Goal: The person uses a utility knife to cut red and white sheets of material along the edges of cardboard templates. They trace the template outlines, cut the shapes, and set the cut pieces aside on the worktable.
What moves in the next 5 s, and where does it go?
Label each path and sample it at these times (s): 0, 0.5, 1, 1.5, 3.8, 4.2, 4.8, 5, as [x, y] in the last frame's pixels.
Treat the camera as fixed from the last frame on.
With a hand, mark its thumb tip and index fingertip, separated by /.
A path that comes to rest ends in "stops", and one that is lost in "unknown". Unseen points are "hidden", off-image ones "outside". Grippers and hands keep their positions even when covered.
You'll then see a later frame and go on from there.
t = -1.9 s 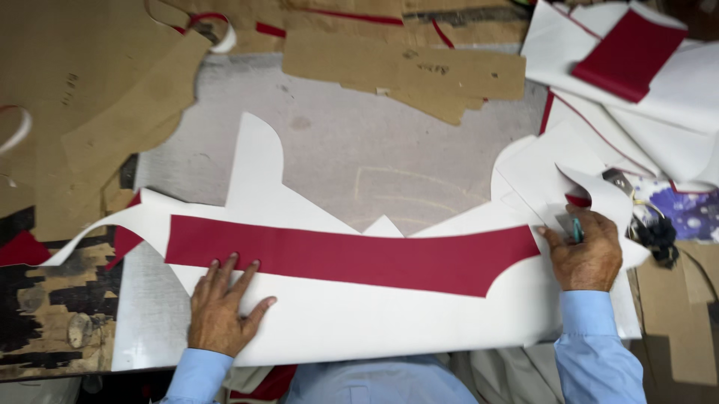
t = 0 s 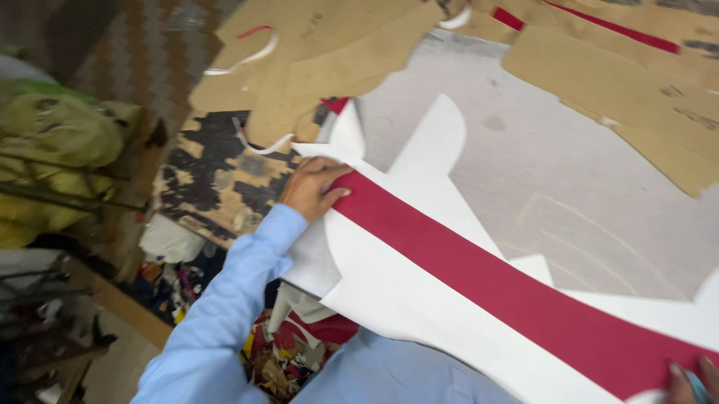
teal utility knife: [697, 385] outside outside outside hidden hidden hidden hidden
long red curved strip: [489, 283] [492, 274] [493, 278] [494, 286] [502, 255] stops
left hand: [343, 188]/[344, 162] [353, 207]/[351, 179] [337, 192]/[344, 180] [343, 197]/[337, 178] [384, 237]/[365, 205] [383, 237]/[364, 205] [381, 225]/[365, 196] [381, 224]/[364, 196]
right hand: [663, 352]/[690, 349] [711, 368]/outside outside outside unknown

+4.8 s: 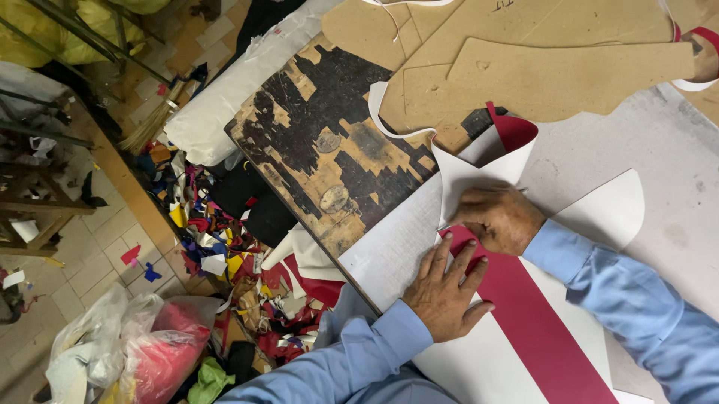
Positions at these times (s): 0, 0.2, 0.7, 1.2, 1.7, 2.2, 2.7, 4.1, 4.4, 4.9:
teal utility knife: hidden hidden [543, 203] [488, 232] [575, 397] outside outside outside outside outside
left hand: [490, 306]/[482, 260] [490, 304]/[481, 259] [487, 305]/[476, 256] [478, 299]/[481, 236] [498, 315]/[487, 234] outside/[563, 334] outside/[570, 355] outside outside outside
right hand: [474, 228]/[454, 222] [480, 232]/[455, 223] [550, 215]/[549, 203] [495, 240]/[492, 234] [536, 324]/[535, 313] outside/[588, 399] outside outside outside outside

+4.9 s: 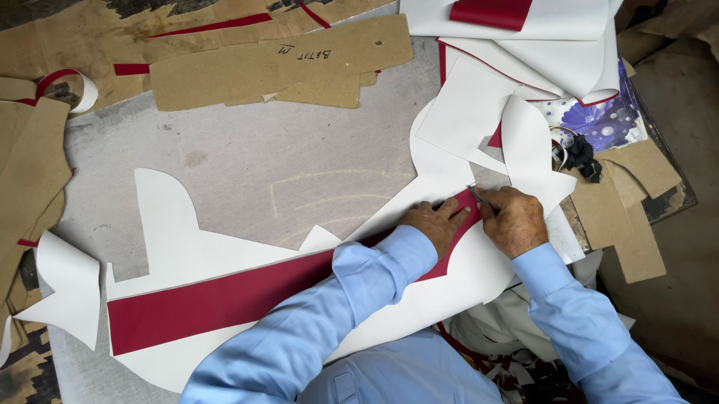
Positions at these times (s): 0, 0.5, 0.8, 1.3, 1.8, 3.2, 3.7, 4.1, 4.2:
teal utility knife: [475, 195] [487, 218] [495, 233] [471, 239] [461, 243] [442, 300] [438, 254] [377, 252] [366, 252]
left hand: [427, 251]/[464, 208] [426, 240]/[460, 205] [420, 261]/[467, 211] [413, 265]/[473, 209] [416, 266]/[479, 211] [415, 267]/[477, 212] [366, 246]/[380, 236] [123, 332]/[154, 307] [117, 332]/[153, 306]
right hand: [482, 205]/[478, 188] [495, 234]/[488, 219] [494, 240]/[491, 223] [466, 238]/[482, 231] [463, 232]/[478, 226] [440, 307]/[446, 290] [420, 262]/[434, 249] unknown

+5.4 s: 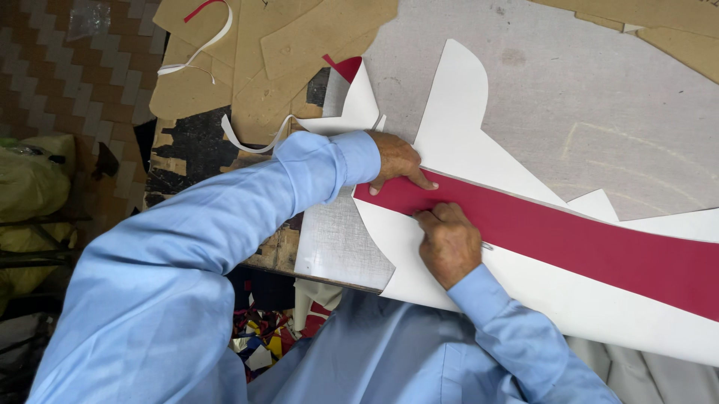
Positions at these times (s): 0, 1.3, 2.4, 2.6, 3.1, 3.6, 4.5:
teal utility knife: [484, 245] outside [688, 297] [665, 290] outside outside outside
long red curved strip: [550, 237] [550, 237] [550, 237] [550, 237] [550, 237] [550, 237] [588, 194]
left hand: [378, 188]/[433, 192] [518, 215]/[572, 229] [610, 249]/[630, 255] [609, 254]/[640, 256] [592, 233]/[657, 262] [597, 236]/[656, 241] [643, 218]/[653, 114]
right hand: [432, 228]/[418, 215] [718, 321]/[699, 300] [614, 276]/[600, 260] [592, 268]/[577, 253] [718, 313]/[696, 297] outside outside

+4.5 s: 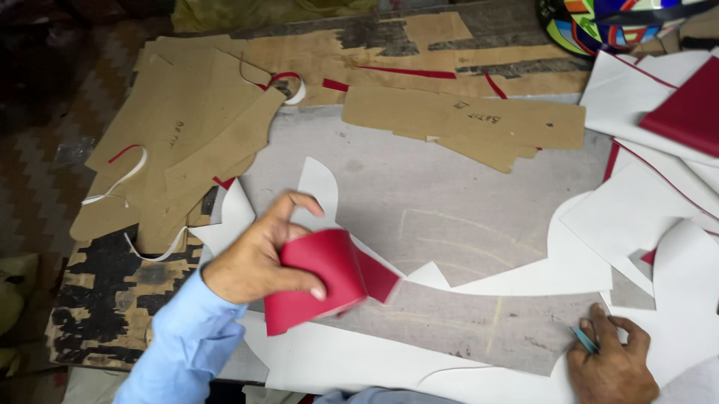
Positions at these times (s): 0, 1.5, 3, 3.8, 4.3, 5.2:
teal utility knife: [585, 340] [686, 166] [450, 131] [372, 176] [321, 206] [445, 331]
long red curved strip: [326, 275] outside hidden hidden hidden [528, 136]
white sheet with red backing: [421, 286] [413, 269] [371, 268] [354, 261] [312, 260] [440, 232]
left hand: [322, 291]/[323, 219] [405, 273]/[402, 267] [377, 297]/[358, 256] [328, 287]/[344, 285] [340, 351]/[334, 298] [340, 268]/[349, 248]
right hand: [587, 318]/[595, 308] [684, 172]/[696, 144] [431, 133]/[422, 128] [496, 236]/[504, 230] [314, 232]/[313, 203] [451, 271]/[458, 282]

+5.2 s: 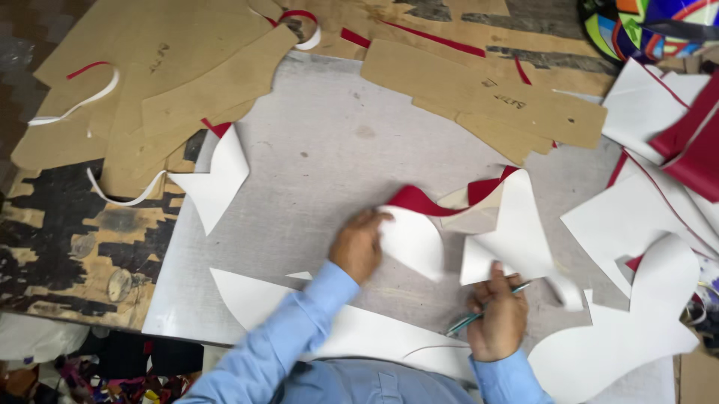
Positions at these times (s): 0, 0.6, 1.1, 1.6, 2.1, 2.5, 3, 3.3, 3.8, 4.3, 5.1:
teal utility knife: [477, 315] [561, 204] [544, 194] [592, 250] [478, 245] [479, 268] [455, 281] stops
white sheet with red backing: [494, 219] [482, 242] [478, 239] [467, 230] [455, 210] stops
small curved beige template: [472, 215] [472, 215] [514, 186] [559, 188] [412, 234] [409, 230] [413, 231] [414, 228] [417, 229] [415, 231] [407, 231]
left hand: [377, 233]/[392, 215] [423, 282]/[424, 247] [420, 268]/[418, 245] [426, 264]/[422, 229] [372, 254]/[375, 221] [364, 248]/[368, 220] [363, 243]/[371, 234] [363, 241]/[371, 232] [364, 242]/[373, 233] [366, 243]/[375, 235] [431, 308]/[414, 247]
right hand: [496, 260]/[501, 272] [528, 205]/[552, 183] [515, 209]/[543, 184] [571, 231]/[574, 223] [448, 248]/[455, 238] [454, 258]/[463, 243] [457, 271]/[451, 259] [458, 270]/[454, 255] [458, 267]/[478, 246] [460, 270]/[465, 249] [453, 277]/[449, 262]

